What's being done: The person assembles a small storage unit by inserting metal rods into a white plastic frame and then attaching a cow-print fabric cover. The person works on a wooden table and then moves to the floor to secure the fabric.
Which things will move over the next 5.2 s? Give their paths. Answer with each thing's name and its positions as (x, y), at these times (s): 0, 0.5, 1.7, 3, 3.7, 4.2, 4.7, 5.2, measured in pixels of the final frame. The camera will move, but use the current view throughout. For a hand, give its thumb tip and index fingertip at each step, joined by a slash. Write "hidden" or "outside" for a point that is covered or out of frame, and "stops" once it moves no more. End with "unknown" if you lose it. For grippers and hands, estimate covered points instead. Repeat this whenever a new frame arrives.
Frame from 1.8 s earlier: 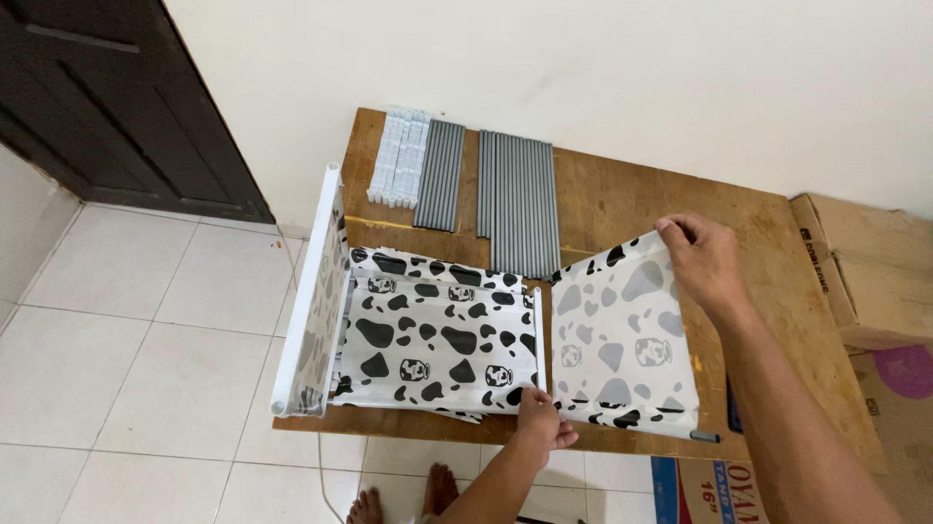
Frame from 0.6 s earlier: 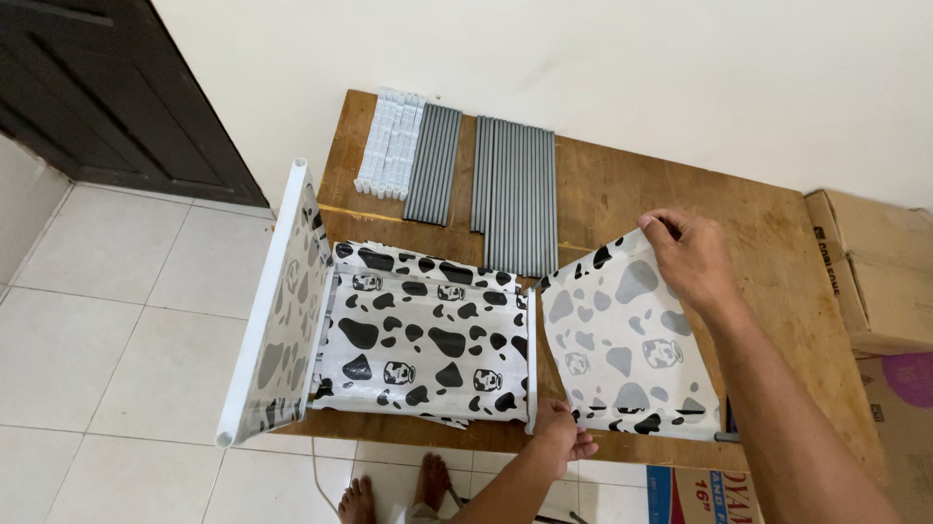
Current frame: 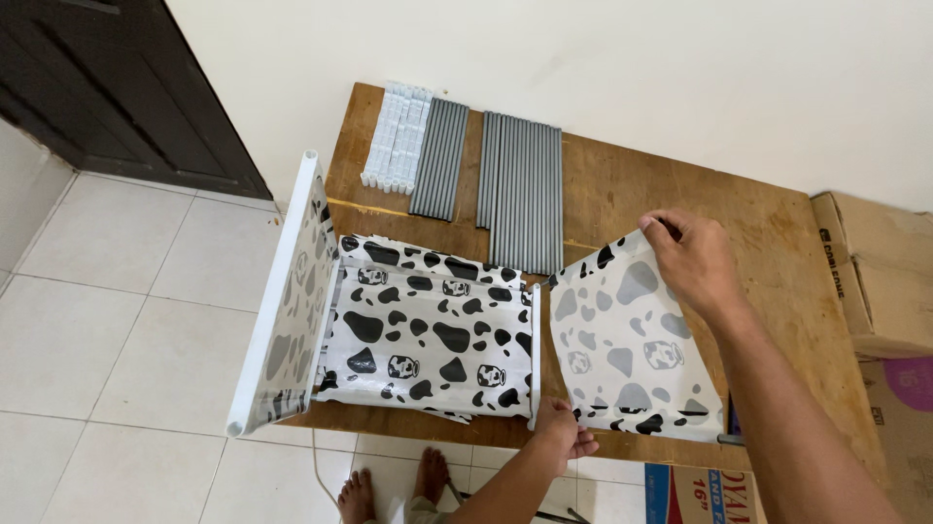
cow-print fabric panel with two gray rods: (628, 345) (625, 342) (614, 328) (584, 316) (565, 316) stops
left hand: (566, 418)/(571, 410) (563, 417)/(569, 407) (560, 404)/(558, 400) (588, 260)/(593, 245) (525, 297)/(537, 276) stops
right hand: (647, 221)/(645, 219) (643, 222)/(641, 222) (641, 223)/(638, 229) (603, 162)/(598, 193) (573, 172)/(572, 202) (564, 191)/(571, 223) (558, 186)/(574, 227) (556, 190)/(566, 228)

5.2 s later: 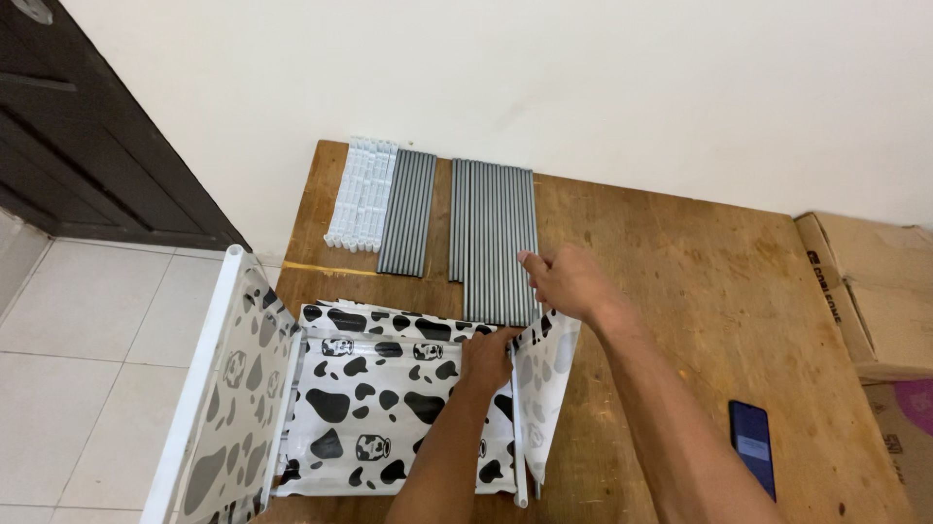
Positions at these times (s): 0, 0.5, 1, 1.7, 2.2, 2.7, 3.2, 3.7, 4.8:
cow-print fabric panel with two gray rods: (544, 384) (539, 389) (546, 385) (545, 390) (534, 381) (533, 385) (538, 389) (559, 381) (603, 452)
left hand: (504, 357)/(521, 334) (505, 357)/(521, 333) (531, 322)/(542, 301) (537, 320)/(539, 316) (515, 452)/(509, 443) (488, 462)/(486, 455) (477, 464)/(475, 458) (475, 457)/(471, 450) (486, 500)/(500, 475)
right hand: (521, 254)/(536, 292) (522, 251)/(535, 288) (538, 227)/(544, 266) (601, 293)/(572, 303) (555, 358)/(545, 345) (540, 338)/(536, 339) (556, 323)/(532, 338) (607, 348)/(594, 358) (709, 510)/(711, 500)

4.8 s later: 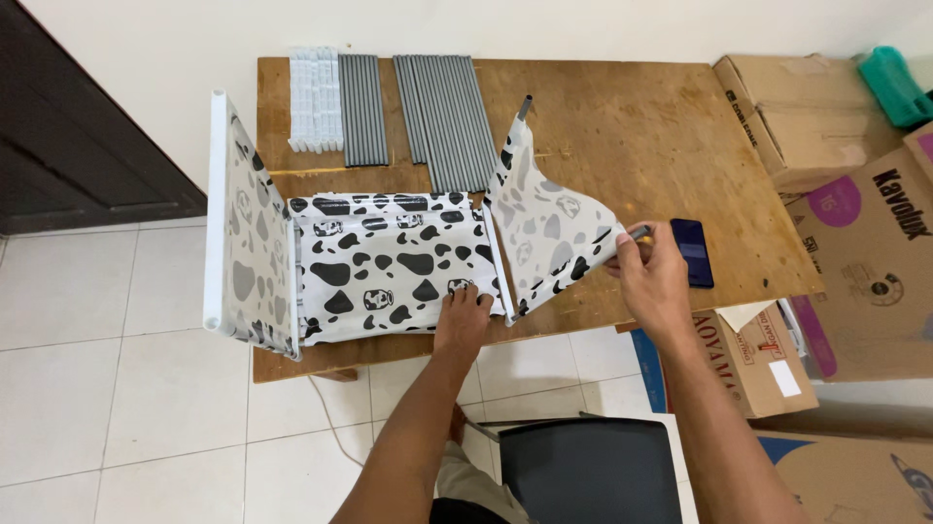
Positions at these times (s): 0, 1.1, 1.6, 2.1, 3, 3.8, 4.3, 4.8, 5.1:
cow-print fabric panel with two gray rods: (547, 226) (528, 226) (518, 231) (514, 226) (508, 212) stops
left hand: (474, 322)/(481, 301) (512, 320)/(508, 309) (515, 321)/(507, 306) stops
right hand: (622, 235)/(626, 234) (576, 250)/(585, 229) (567, 267)/(574, 243) (575, 207)/(578, 208) (517, 243)/(549, 241) (508, 250)/(546, 247) (514, 237)/(542, 241) (515, 222)/(552, 254) (520, 243)/(544, 265)

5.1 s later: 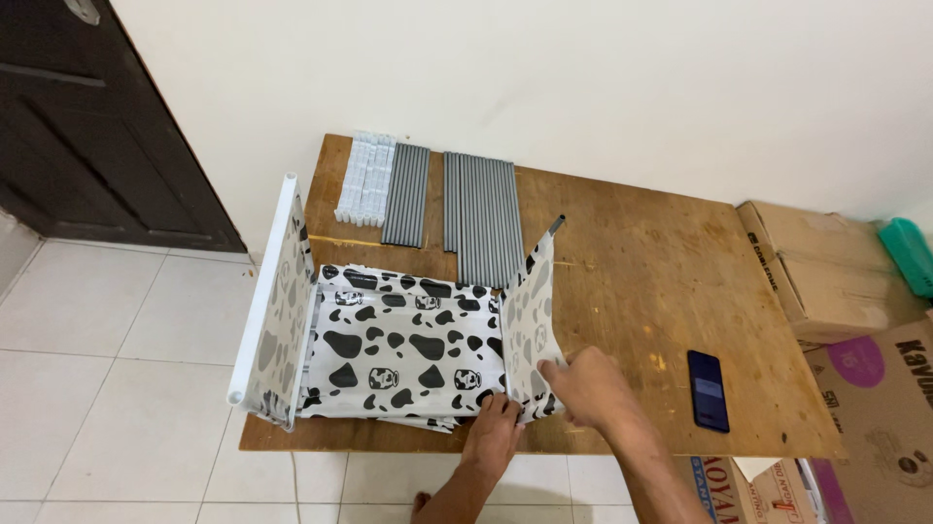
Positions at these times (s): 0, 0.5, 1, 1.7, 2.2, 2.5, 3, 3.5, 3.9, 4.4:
white plastic connector bar: hidden hidden hidden hidden hidden hidden (376, 184) (381, 197) (419, 175) (423, 275)
white rack frame with cow-print fabric shelves: (378, 346) (380, 345) (379, 347) (383, 347) (384, 336) (384, 336) (363, 338) (361, 333) (393, 326) (386, 344)
left hand: (520, 427)/(518, 412) (518, 429)/(517, 414) (523, 429)/(515, 413) (495, 431)/(494, 408) (400, 398)/(388, 367) (389, 397)/(381, 363) (379, 390)/(376, 380) (386, 382)/(383, 373) (393, 363)/(390, 357) (404, 284)/(414, 280)
right hand: (541, 362)/(562, 388) (545, 361)/(562, 387) (574, 371)/(582, 372) (544, 356)/(563, 329) (410, 305)/(417, 303) (403, 267)/(408, 267) (374, 234)/(377, 217) (388, 233)/(387, 226) (432, 225)/(437, 217) (472, 337)/(469, 327)

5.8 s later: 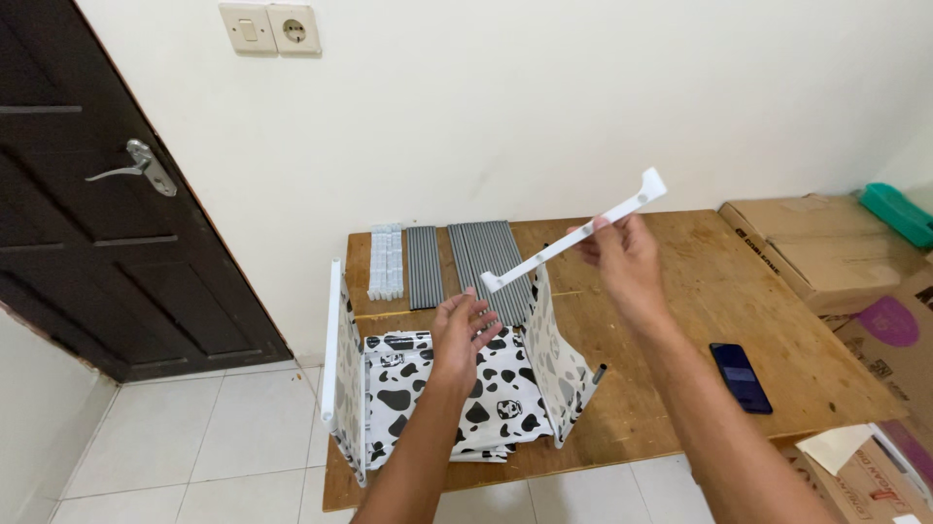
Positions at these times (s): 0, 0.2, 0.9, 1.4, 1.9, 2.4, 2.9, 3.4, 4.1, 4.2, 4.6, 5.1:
cow-print fabric panel with two gray rods: (555, 364) (555, 364) (557, 364) (561, 369) (563, 366) (567, 366) (561, 325) (561, 324) (557, 327) (558, 323) (548, 301) (559, 359)
white plastic connector bar: (574, 236) (617, 227) (604, 300) (602, 301) (588, 303) (586, 298) (593, 290) (591, 288) (585, 291) (586, 290) (580, 285) (583, 304)
left hand: (473, 293)/(475, 297) (507, 259)/(506, 260) (550, 249)/(550, 243) (552, 249)/(553, 236) (551, 244)/(550, 231) (557, 262)/(542, 246) (616, 370)/(616, 358) (617, 378)/(616, 354) (623, 367)/(620, 360) (622, 358)/(618, 362) (591, 304)/(572, 309) (559, 219)/(561, 240)
right hand: (599, 220)/(590, 226) (631, 187)/(623, 203) (573, 250)/(576, 257) (570, 254)/(573, 246) (561, 262)/(564, 250) (596, 333)/(603, 334) (619, 326)/(612, 327) (620, 322)/(610, 324) (614, 329)/(609, 331) (614, 331)/(609, 337) (618, 336)/(619, 361) (618, 362)/(603, 385)

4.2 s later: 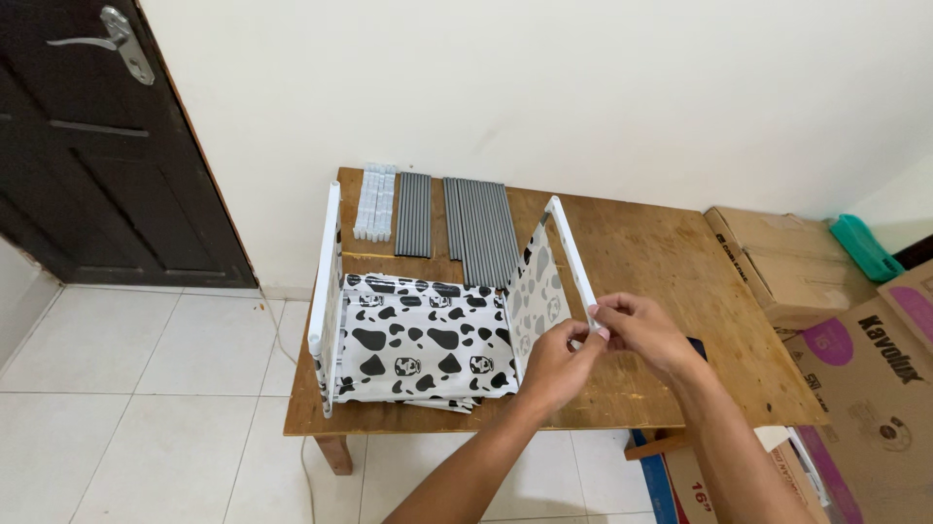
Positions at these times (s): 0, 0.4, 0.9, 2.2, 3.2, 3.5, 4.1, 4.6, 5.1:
cow-print fabric panel with two gray rods: (538, 294) (532, 270) (534, 326) (528, 329) (533, 306) stops
white plastic connector bar: (577, 263) (572, 258) (568, 278) (562, 285) (565, 271) stops
white rack frame with cow-print fabric shelves: (405, 336) (405, 336) (405, 336) (405, 336) (403, 335) (398, 330) (398, 313) stops
left hand: (602, 334)/(596, 338) (580, 278)/(559, 280) (559, 190)/(555, 212) (549, 201)/(540, 218) (339, 226)/(310, 208) (345, 230)/(342, 233) (322, 241)/(319, 237) (318, 257)/(313, 249) (315, 259)/(309, 250)
right hand: (596, 308)/(590, 313) (600, 314)/(596, 337) (594, 338)/(574, 358) (585, 346)/(566, 364) (504, 274)/(507, 274) (471, 296)/(474, 296) (456, 282)/(461, 283) stops

